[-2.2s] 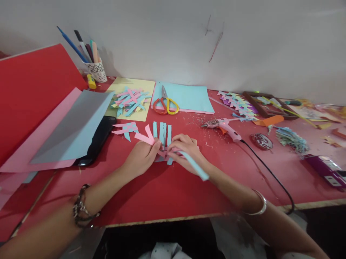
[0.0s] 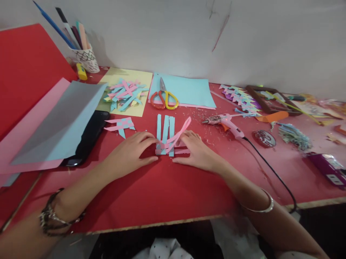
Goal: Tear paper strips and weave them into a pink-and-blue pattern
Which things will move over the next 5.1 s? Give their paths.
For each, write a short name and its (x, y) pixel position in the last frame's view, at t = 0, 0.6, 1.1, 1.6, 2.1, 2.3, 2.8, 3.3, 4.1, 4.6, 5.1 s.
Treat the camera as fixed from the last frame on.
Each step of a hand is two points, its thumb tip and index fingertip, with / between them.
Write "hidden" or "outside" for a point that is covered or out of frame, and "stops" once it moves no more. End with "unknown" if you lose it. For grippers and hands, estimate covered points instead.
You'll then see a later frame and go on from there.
woven pink and blue paper strips: (168, 142) (170, 143) (170, 141) (170, 141) (167, 145) (168, 144) (167, 144) (168, 144) (167, 144) (168, 149) (169, 149)
left hand: (158, 158)/(159, 145) (158, 155)/(162, 146) (155, 155)/(165, 154) (161, 170)/(170, 157) (160, 158)/(164, 149) (161, 157)/(165, 152) (160, 157)/(164, 152) (158, 156)/(161, 154) (158, 155)/(162, 153) (160, 165)/(168, 164) (159, 164)/(169, 163)
right hand: (173, 159)/(176, 149) (177, 159)/(173, 148) (174, 154)/(170, 148) (194, 136)/(191, 139) (174, 163)/(176, 153) (173, 161)/(175, 154) (173, 160)/(173, 154) (175, 159)/(173, 152) (174, 158)/(171, 153) (175, 146)/(166, 140) (167, 129)/(161, 123)

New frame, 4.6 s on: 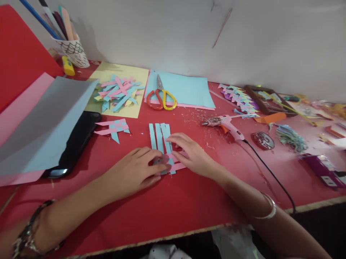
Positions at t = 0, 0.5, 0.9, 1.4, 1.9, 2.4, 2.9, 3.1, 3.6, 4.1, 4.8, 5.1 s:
left hand: (158, 172)/(167, 170) (157, 172)/(167, 170) (157, 172)/(167, 171) (156, 172)/(166, 171) (156, 172)/(166, 171) (156, 172)/(170, 170) (156, 172)/(167, 171) (156, 172)/(168, 171) (157, 171)/(164, 158) (158, 171)/(165, 163) (158, 171)/(165, 169) (158, 170)/(165, 169)
right hand: (175, 151)/(164, 144) (165, 132)/(159, 125) (169, 129)/(165, 124) (171, 128)/(169, 122) (175, 131)/(168, 128) (169, 138)/(167, 129) (171, 137)/(174, 136) (171, 134)/(173, 128) (167, 142)/(171, 143) (167, 136)/(168, 138) (161, 137)/(170, 139) (164, 136)/(171, 138)

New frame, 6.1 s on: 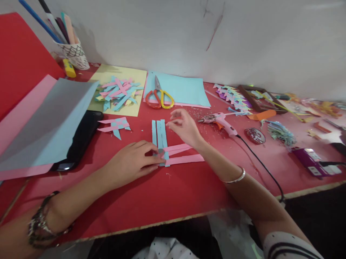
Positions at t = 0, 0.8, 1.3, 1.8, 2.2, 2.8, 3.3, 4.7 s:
woven pink and blue paper strips: (165, 150) (161, 147) (161, 146) (158, 146) (159, 148) (159, 150) (150, 136) (153, 143)
left hand: (158, 163)/(162, 164) (155, 163)/(159, 164) (157, 165)/(160, 156) (157, 155)/(157, 156) (157, 153)/(160, 157) (155, 153)/(158, 157) (138, 135)/(138, 151) (147, 141)/(144, 158)
right hand: (169, 123)/(172, 116) (166, 167)/(163, 158) (167, 159)/(167, 162) (169, 154)/(164, 153) (169, 152)/(162, 149) (171, 152)/(163, 148) (165, 151)/(166, 139) (166, 148)/(169, 156)

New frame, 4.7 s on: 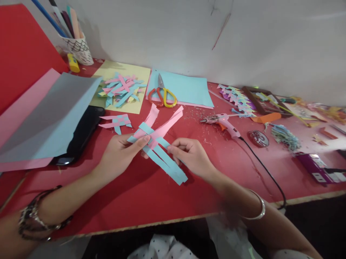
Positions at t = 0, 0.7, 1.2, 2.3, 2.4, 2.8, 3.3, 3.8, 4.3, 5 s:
woven pink and blue paper strips: (154, 141) (151, 139) (152, 139) (159, 148) (159, 148) (158, 157) (159, 167) (162, 158) (165, 153) (164, 153)
left hand: (148, 139)/(145, 156) (146, 136)/(143, 151) (148, 136)/(146, 153) (155, 142)/(148, 157) (155, 143)/(150, 158) (157, 150)/(149, 165) (165, 166)/(158, 173) (164, 160)/(156, 169) (161, 154)/(142, 168) (161, 154)/(146, 167)
right hand: (167, 147)/(170, 156) (167, 150)/(173, 157) (166, 149)/(169, 157) (164, 150)/(165, 158) (163, 151)/(165, 159) (186, 150)/(184, 155) (163, 153)/(168, 160) (164, 160)/(173, 164) (167, 151)/(169, 154) (166, 158)/(167, 157)

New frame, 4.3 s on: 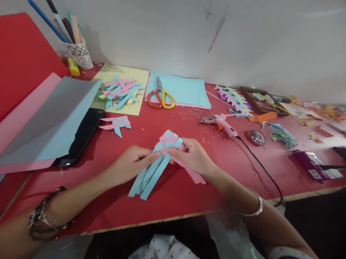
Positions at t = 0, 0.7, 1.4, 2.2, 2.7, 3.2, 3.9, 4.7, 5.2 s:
woven pink and blue paper strips: (164, 153) (163, 153) (192, 121) (167, 151) stops
left hand: (160, 154)/(142, 168) (160, 154)/(146, 166) (144, 136)/(149, 135) (161, 163)/(162, 151) (161, 164)/(161, 150) (160, 164)/(160, 149) (171, 169)/(168, 158) (167, 169)/(170, 160) (163, 170)/(168, 163)
right hand: (166, 151)/(168, 154) (165, 157)/(166, 157) (193, 128)/(194, 134) (178, 154)/(173, 154) (174, 168)/(171, 163) (178, 165)/(174, 166) (172, 166)/(173, 164) (178, 162)/(174, 167) (180, 165)/(174, 168)

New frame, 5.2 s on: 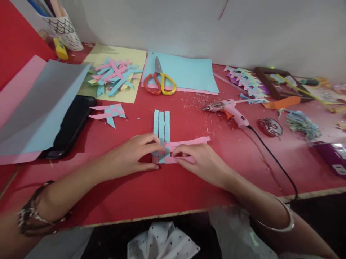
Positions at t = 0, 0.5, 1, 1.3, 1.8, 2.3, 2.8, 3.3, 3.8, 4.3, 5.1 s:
right hand: (179, 159)/(173, 161) (182, 149)/(179, 155) (182, 148)/(177, 145) (185, 144)/(178, 138) (185, 147)/(191, 138) (196, 137)/(186, 137) (182, 145)/(181, 149) (182, 143)/(185, 152) (183, 146)/(184, 154) (184, 150)/(177, 148) (175, 157)/(177, 149)

